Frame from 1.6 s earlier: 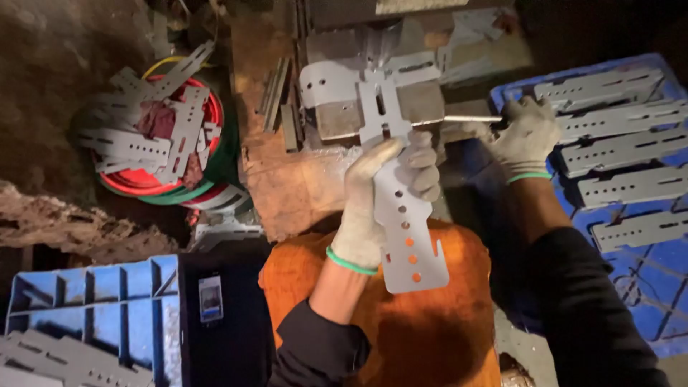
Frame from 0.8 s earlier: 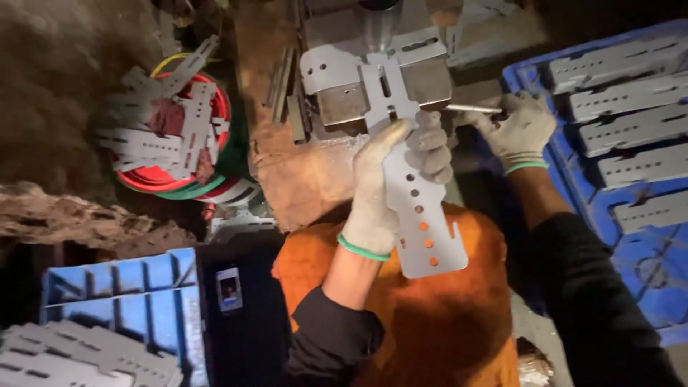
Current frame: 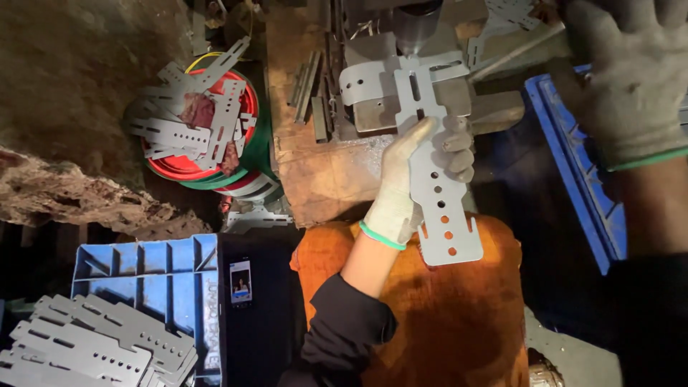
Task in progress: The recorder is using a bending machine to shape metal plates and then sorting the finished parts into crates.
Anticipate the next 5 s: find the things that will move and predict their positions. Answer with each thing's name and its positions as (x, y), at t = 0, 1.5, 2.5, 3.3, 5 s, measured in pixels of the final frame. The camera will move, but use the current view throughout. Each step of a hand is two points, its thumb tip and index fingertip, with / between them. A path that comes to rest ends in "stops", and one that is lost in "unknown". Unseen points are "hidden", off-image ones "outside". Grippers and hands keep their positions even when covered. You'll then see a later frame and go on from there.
metal machine lever with black grip: (537, 43) (526, 5) stops
stack of slotted gray metal plates: (433, 161) (559, 226) (593, 236) outside (683, 201)
left hand: (428, 121)/(453, 124) (490, 222)/(510, 200) (507, 236)/(514, 232) (497, 238)/(502, 236) unknown
right hand: (580, 69)/(590, 38) (542, 259)/(557, 204) (546, 316)/(531, 294) (637, 250)/(619, 241) (641, 253)/(647, 215)

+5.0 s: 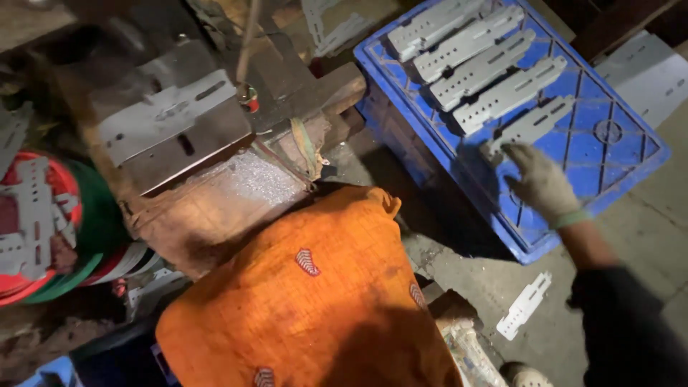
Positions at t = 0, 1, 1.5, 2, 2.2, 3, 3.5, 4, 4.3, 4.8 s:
stack of slotted gray metal plates: hidden hidden hidden hidden hidden (400, 255) (416, 271) (402, 272) (414, 257) (271, 197)
right hand: (508, 179)/(500, 145) (293, 295)/(281, 273) (290, 294)/(279, 274) (276, 295)/(267, 273) (256, 359)/(234, 283) (399, 314)/(386, 243) (417, 272)/(391, 235) (394, 281)/(372, 228) (332, 268)/(329, 243) (292, 257)/(294, 262)

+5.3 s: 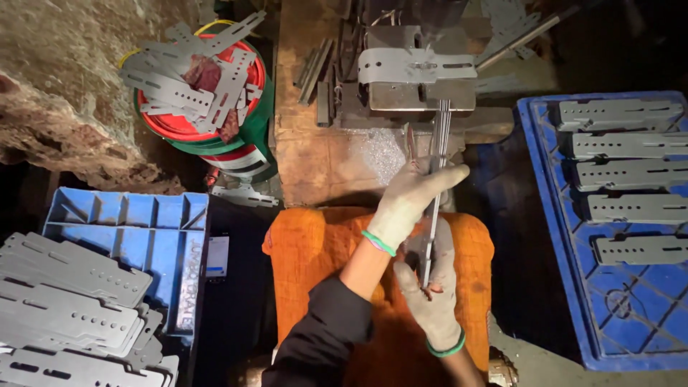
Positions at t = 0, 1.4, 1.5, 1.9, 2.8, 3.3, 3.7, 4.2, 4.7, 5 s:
metal machine lever with black grip: (540, 30) (540, 30) (540, 30) (540, 30) (565, 67) (551, 90) (543, 107) (537, 112) (532, 115) (524, 120)
stack of slotted gray metal plates: (436, 193) (432, 145) (433, 145) (431, 147) (443, 152) (446, 153) (435, 151) (446, 154) (440, 151) (435, 150)
left hand: (463, 174)/(460, 181) (440, 121)/(462, 128) (441, 121)/(463, 127) (437, 124)/(461, 129) (447, 129)/(469, 136) (442, 125)/(464, 129) (441, 122)/(464, 131) (440, 129)/(452, 127) stops
right hand: (397, 265)/(429, 225) (445, 195)/(421, 181) (443, 193)/(418, 177) (474, 201)/(420, 185) (573, 57)/(587, 54) (563, 97)/(593, 88) (554, 104)/(580, 106) (553, 104)/(572, 126) (564, 106)/(563, 127) (547, 122)/(540, 123)

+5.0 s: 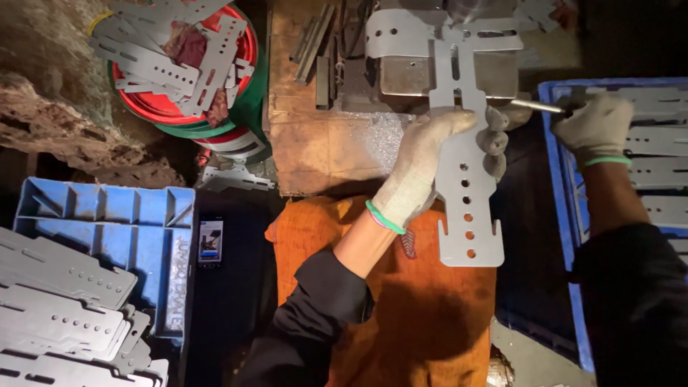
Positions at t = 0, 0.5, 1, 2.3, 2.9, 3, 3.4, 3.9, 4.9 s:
metal machine lever with black grip: (553, 109) (538, 118) (557, 116) (614, 17) (579, 14) stops
stack of slotted gray metal plates: (462, 148) (471, 150) (474, 152) (480, 172) (538, 213) (539, 219) (550, 221) (589, 271) outside
left hand: (467, 120)/(482, 121) (466, 118)/(483, 112) (471, 119)/(486, 118) (499, 167)/(515, 178) (515, 216)/(532, 181) (524, 238)/(546, 198) (507, 260)/(518, 223) (500, 248)/(504, 251) (506, 251)/(509, 257)
right hand: (578, 111)/(570, 112) (559, 122)/(557, 122) (578, 121)/(577, 118) (645, 11)/outside (531, 234)/(557, 184) (534, 243)/(566, 191) (606, 259)/(651, 206) (503, 316)/(499, 298) (615, 248)/(608, 241)

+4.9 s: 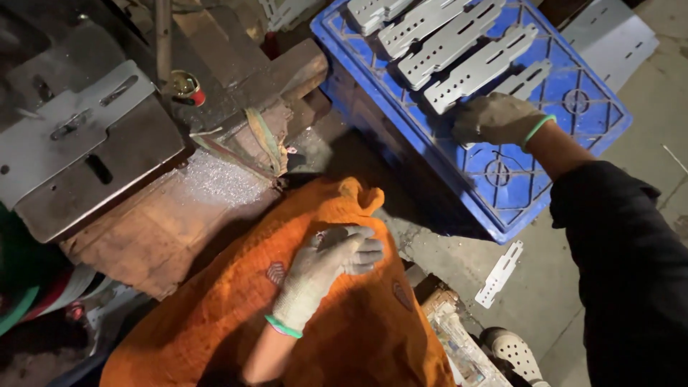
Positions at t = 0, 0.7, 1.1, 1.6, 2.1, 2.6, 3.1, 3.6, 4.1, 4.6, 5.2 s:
stack of slotted gray metal plates: (511, 97) (506, 99) (517, 97) hidden hidden hidden hidden (344, 373) stops
stack of slotted gray metal plates: hidden hidden hidden outside outside outside outside outside (296, 350) (287, 345) (234, 363)
left hand: (354, 238)/(368, 233) (353, 241)/(367, 233) (347, 261)/(347, 240) outside outside outside outside outside (343, 374)/(288, 305) (344, 341)/(314, 317) outside/(175, 287)
right hand: (465, 135)/(458, 131) (464, 135)/(458, 129) (469, 145)/(461, 126) (347, 217)/(338, 197) (230, 333)/(203, 317) (236, 320)/(216, 301) outside/(141, 386) (199, 352)/(176, 305) (324, 311)/(316, 253) (304, 313)/(302, 270) (330, 310)/(322, 299)

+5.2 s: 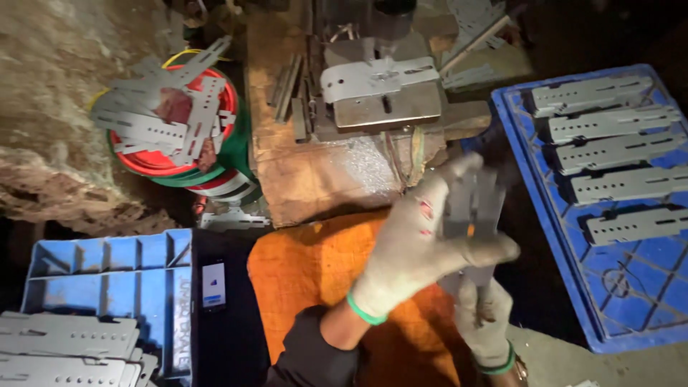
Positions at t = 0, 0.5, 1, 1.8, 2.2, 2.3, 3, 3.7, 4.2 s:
metal machine lever with black grip: (489, 32) (489, 32) (489, 32) (506, 87) (504, 103) (501, 113) (489, 136) (498, 118) (490, 46)
stack of slotted gray metal plates: (471, 231) (417, 167) (407, 165) (404, 170) (399, 174) (392, 177) (400, 177) (400, 170) (388, 176)
left hand: (502, 247)/(469, 164) (422, 140)/(444, 139) (414, 135)/(430, 137) (405, 142)/(420, 142) (404, 138)/(428, 144) (398, 141)/(422, 147) (401, 145)/(410, 141) (401, 137)/(421, 137) (389, 139)/(410, 146)
right hand: (461, 284)/(456, 274) (436, 200)/(415, 207) (468, 195)/(462, 203) (534, 78)/(562, 83) (524, 99)/(548, 102) (519, 109)/(544, 112) (499, 136)/(504, 136) (514, 120)/(524, 119) (527, 80)/(541, 47)

